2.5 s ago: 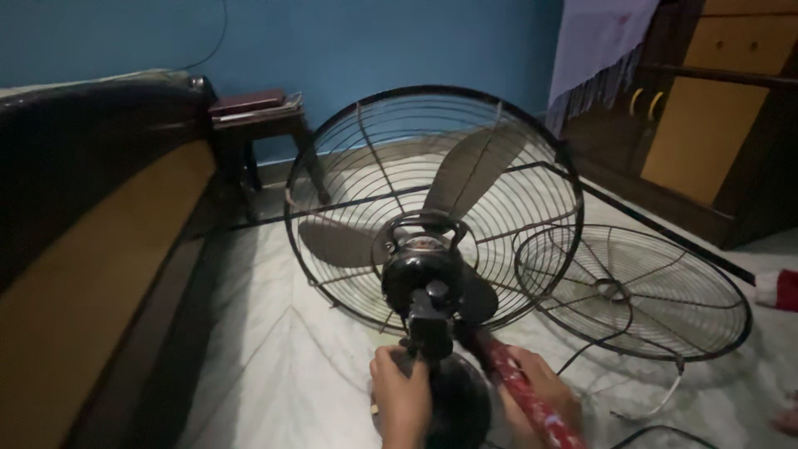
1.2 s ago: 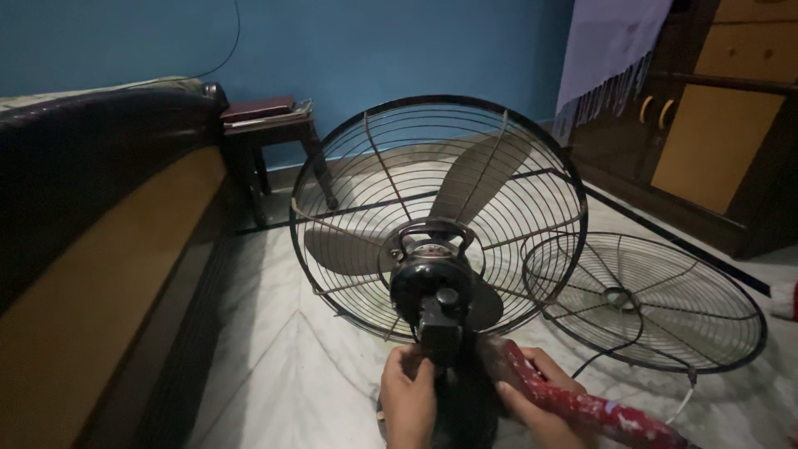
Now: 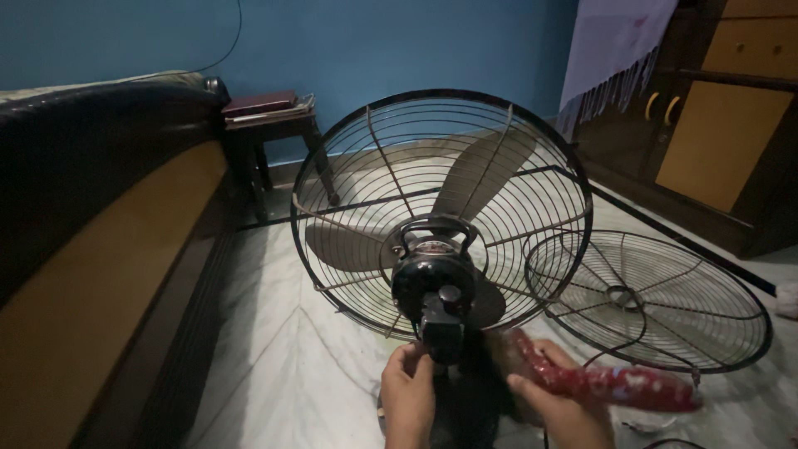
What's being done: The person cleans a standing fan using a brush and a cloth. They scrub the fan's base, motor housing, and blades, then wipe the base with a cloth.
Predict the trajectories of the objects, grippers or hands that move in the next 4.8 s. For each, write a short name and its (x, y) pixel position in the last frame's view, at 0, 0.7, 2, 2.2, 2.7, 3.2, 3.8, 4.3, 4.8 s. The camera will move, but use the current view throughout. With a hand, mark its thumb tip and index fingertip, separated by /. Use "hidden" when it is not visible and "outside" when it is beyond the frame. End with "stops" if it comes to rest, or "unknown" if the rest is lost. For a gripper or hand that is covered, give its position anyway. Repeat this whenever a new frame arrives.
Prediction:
wide red-handled paintbrush: (530, 364) (534, 349) (550, 347) (591, 333) (591, 339) (575, 353) (569, 284) (486, 199) (471, 213)
left hand: (426, 355)/(428, 349) (422, 348)/(436, 357) (425, 346)/(434, 356) (429, 342)/(421, 349) (458, 332)/(419, 318) (466, 337)/(424, 318) (471, 341)/(433, 319) (465, 334)/(434, 318) (460, 325)/(431, 315)
right hand: (510, 372)/(519, 349) (514, 360)/(524, 351) (534, 356)/(546, 325) (573, 347)/(600, 324) (590, 348)/(606, 329) (571, 354)/(590, 329) (527, 287)/(527, 255) (465, 224)/(491, 203) (445, 243)/(454, 222)

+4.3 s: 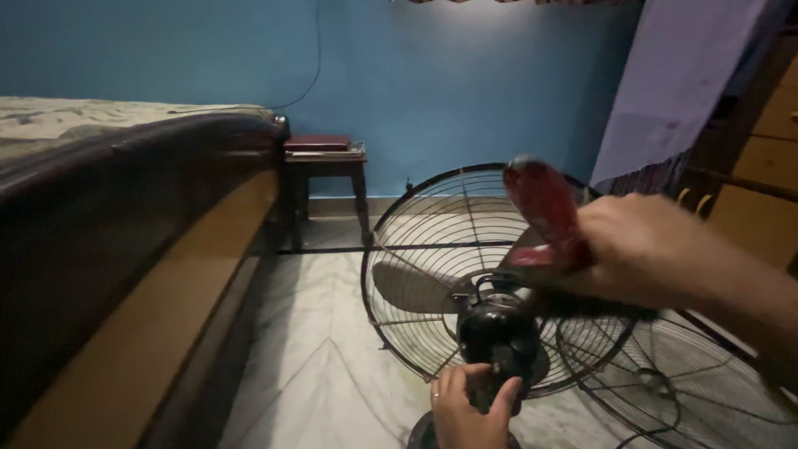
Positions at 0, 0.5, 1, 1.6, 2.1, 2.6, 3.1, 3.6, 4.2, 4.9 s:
wide red-handled paintbrush: (564, 264) (551, 275) (528, 269) (517, 273) (531, 262) (535, 265) (574, 237) (503, 272) (491, 277) (612, 293)
left hand: (515, 387)/(484, 367) (514, 377)/(484, 363) (513, 375)/(483, 360) (518, 374)/(481, 358) (521, 373)/(454, 322) (478, 331)/(483, 321) (511, 333)/(498, 316) (508, 365)/(472, 352) (505, 364)/(475, 360) (504, 368)/(476, 362)
right hand: (544, 283)/(565, 269) (527, 298)/(530, 280) (489, 295)/(510, 288) (496, 303)/(503, 285) (506, 288)/(496, 264) (540, 249)/(530, 228) (560, 290)/(578, 271) (519, 305)/(499, 277) (500, 318)/(479, 276) (604, 336)/(611, 297)

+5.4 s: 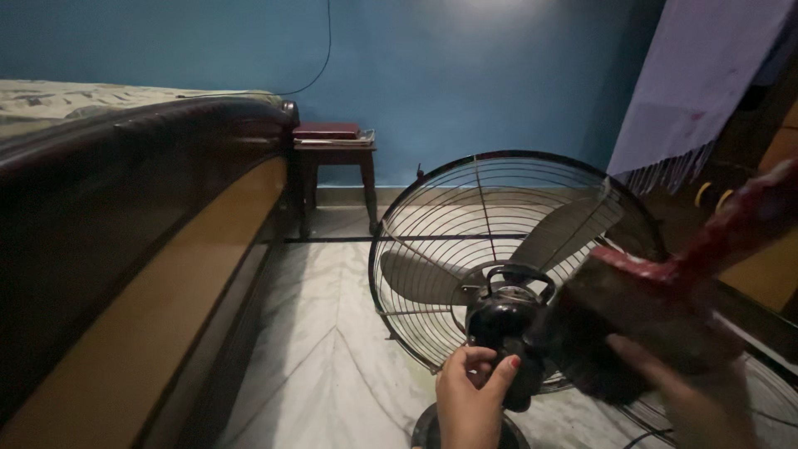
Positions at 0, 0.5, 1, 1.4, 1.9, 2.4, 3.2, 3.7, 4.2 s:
wide red-handled paintbrush: (655, 306) (678, 294) (596, 286) (515, 273) (535, 271) (544, 228) (635, 220) (605, 226) (514, 209)
left hand: (514, 361)/(490, 357) (515, 360)/(495, 361) (510, 366)/(493, 357) (466, 355)/(461, 353) (476, 349)/(471, 348) (507, 359)/(491, 350) (500, 359)/(489, 354) stops
right hand: (620, 338)/(633, 316) (635, 328)/(654, 299) (590, 343)/(610, 308) (515, 316)/(529, 299) (539, 314)/(536, 283) (535, 271)/(536, 225) (608, 267)/(638, 224) (595, 263)/(617, 230) (522, 244)/(522, 204)

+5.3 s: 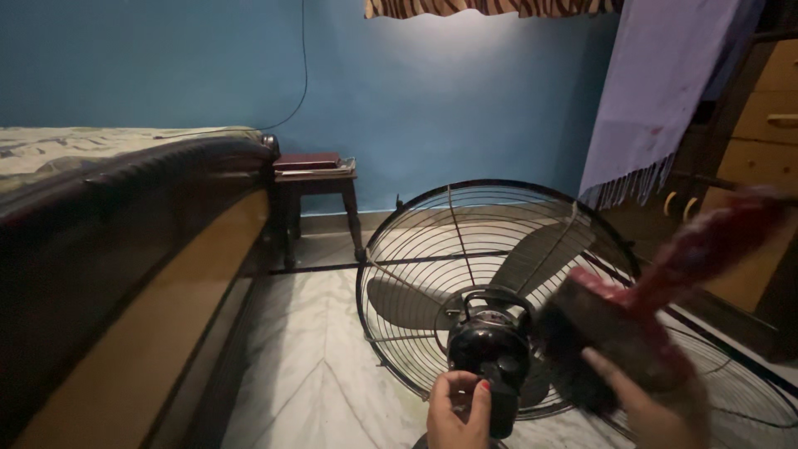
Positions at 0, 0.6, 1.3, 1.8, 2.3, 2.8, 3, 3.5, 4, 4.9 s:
wide red-handled paintbrush: (623, 324) (629, 355) (616, 420) (615, 429) (602, 439) outside outside outside stops
left hand: (484, 385)/(471, 377) (487, 390)/(474, 383) (518, 413)/(461, 366) outside/(473, 441) outside/(503, 427) outside outside outside outside outside
right hand: (596, 354)/(621, 332) (592, 386)/(612, 362) (547, 438)/(556, 405) outside/(604, 430) outside/(586, 417) outside outside outside outside outside

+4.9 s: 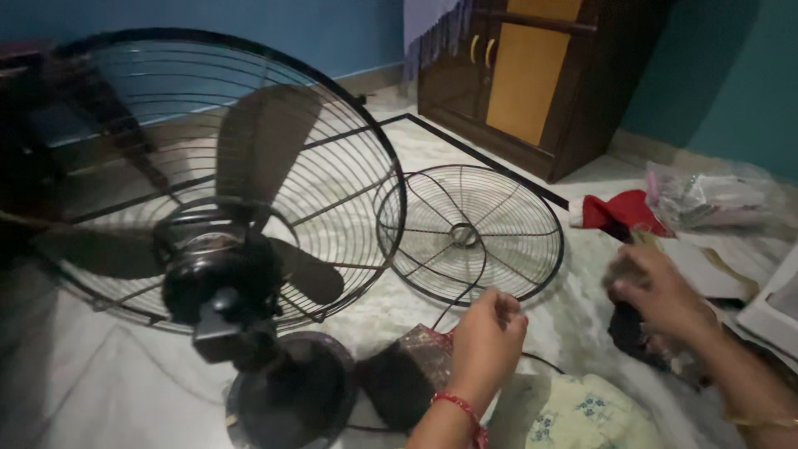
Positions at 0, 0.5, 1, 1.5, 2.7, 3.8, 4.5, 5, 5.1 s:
plaid cleaning cloth: (661, 331) (489, 287) (362, 377) (356, 403) (326, 439) (302, 426) outside outside outside
left hand: (523, 319)/(513, 311) (496, 300)/(449, 257) (356, 342)/(368, 334) (309, 346)/(304, 337) (264, 353)/(262, 350) (254, 371)/(253, 369) (268, 380)/(268, 372) (263, 386)/(264, 380) (258, 383)/(260, 378)
right hand: (618, 283)/(624, 244) (544, 217)/(529, 161) (362, 343)/(360, 293) (378, 337)/(376, 320) (339, 406)/(323, 379) (240, 443)/(252, 426) (344, 438)/(319, 438) (303, 427)/(277, 404) (272, 417)/(253, 392)

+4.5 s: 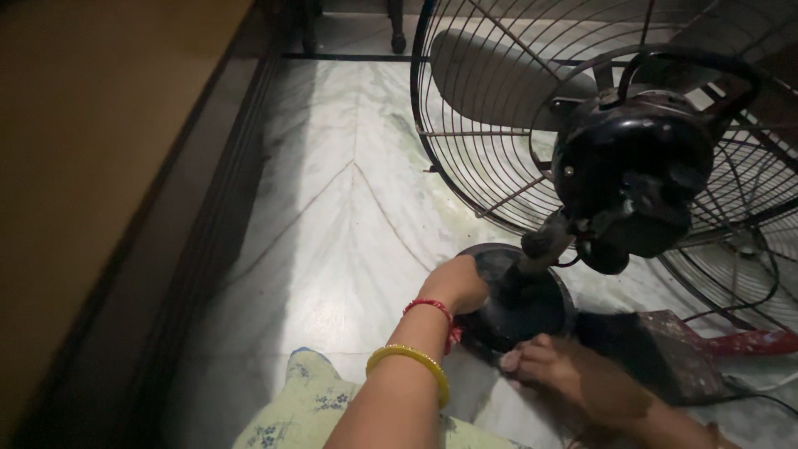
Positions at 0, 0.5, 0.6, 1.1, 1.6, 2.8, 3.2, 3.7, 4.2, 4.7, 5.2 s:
plaid cleaning cloth: (555, 402) (512, 375) (508, 388) (511, 384) (555, 367) (551, 353) (548, 376) (544, 375) (547, 369) (536, 389) (531, 411)
left hand: (476, 287)/(470, 279) (473, 291)/(466, 284) (468, 285)/(462, 280) (478, 287)/(465, 284) (475, 288)/(470, 283) (486, 284)/(484, 271) (494, 291)/(500, 266) (496, 289)/(500, 271) (495, 294)/(510, 275) (494, 294)/(506, 267) (492, 299)/(504, 268)
right hand: (539, 383)/(507, 367) (499, 349)/(483, 315) (480, 324)/(469, 292) (505, 339)/(479, 310) (564, 296)/(556, 280) (561, 291)/(556, 268) (569, 298)/(574, 292) (570, 301)/(570, 290) (569, 291)/(568, 277) (567, 342)/(568, 340) (541, 361)/(536, 354)

